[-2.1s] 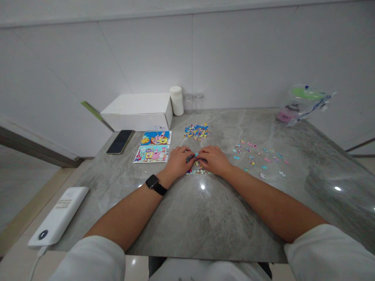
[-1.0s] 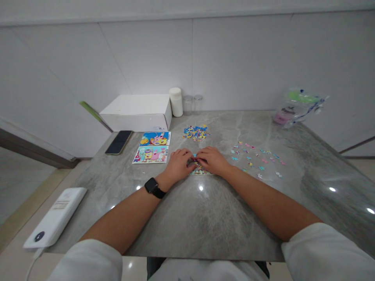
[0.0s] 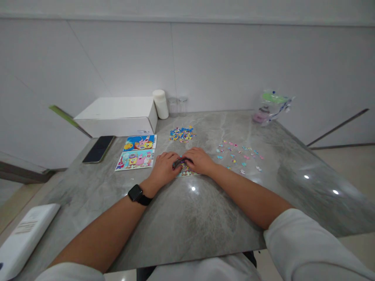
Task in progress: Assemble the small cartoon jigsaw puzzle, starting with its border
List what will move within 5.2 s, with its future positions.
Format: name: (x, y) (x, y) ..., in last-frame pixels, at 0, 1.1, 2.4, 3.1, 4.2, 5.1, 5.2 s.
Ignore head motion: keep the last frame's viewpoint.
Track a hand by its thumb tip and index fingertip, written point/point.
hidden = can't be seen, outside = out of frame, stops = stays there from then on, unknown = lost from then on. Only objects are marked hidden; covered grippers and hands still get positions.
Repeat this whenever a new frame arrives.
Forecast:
small yellowish jigsaw piece: hidden hidden hidden hidden (251, 150) (234, 136) (218, 135)
left hand: (180, 166)/(181, 161) (181, 165)/(179, 156) (173, 160)/(177, 154) (180, 163)/(183, 158) (179, 158)/(182, 155) (174, 155)/(177, 152) (174, 155)/(177, 153)
right hand: (186, 162)/(182, 160) (251, 111)/(241, 108) (267, 145)/(260, 144) (257, 148)/(252, 147) (252, 150)/(250, 147) (232, 139)/(233, 137) (215, 138)/(218, 135)

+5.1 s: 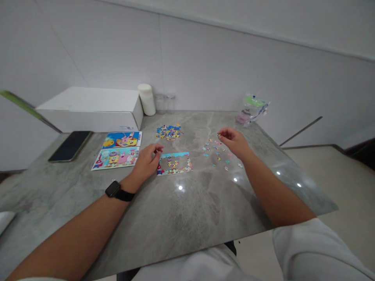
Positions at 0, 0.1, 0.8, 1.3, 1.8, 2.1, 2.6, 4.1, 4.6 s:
small yellowish jigsaw piece: (219, 135) (204, 133) (175, 151) (171, 155) (174, 153) (172, 158) (176, 158) (175, 158) (174, 162)
left hand: (160, 152)/(163, 150) (160, 153)/(163, 151) (169, 159)/(169, 158) (169, 158)/(167, 160) (169, 159)/(168, 162) (170, 160)/(169, 163) (166, 164)/(169, 159) (167, 165)/(170, 160) (168, 166)/(172, 166)
right hand: (217, 138)/(218, 136) (202, 136)/(204, 133) (174, 152)/(177, 150) (172, 156)/(173, 155) (174, 154)/(173, 153) (172, 159)/(173, 158) (178, 159)/(175, 160) (178, 158)/(175, 159) (177, 163)/(175, 161)

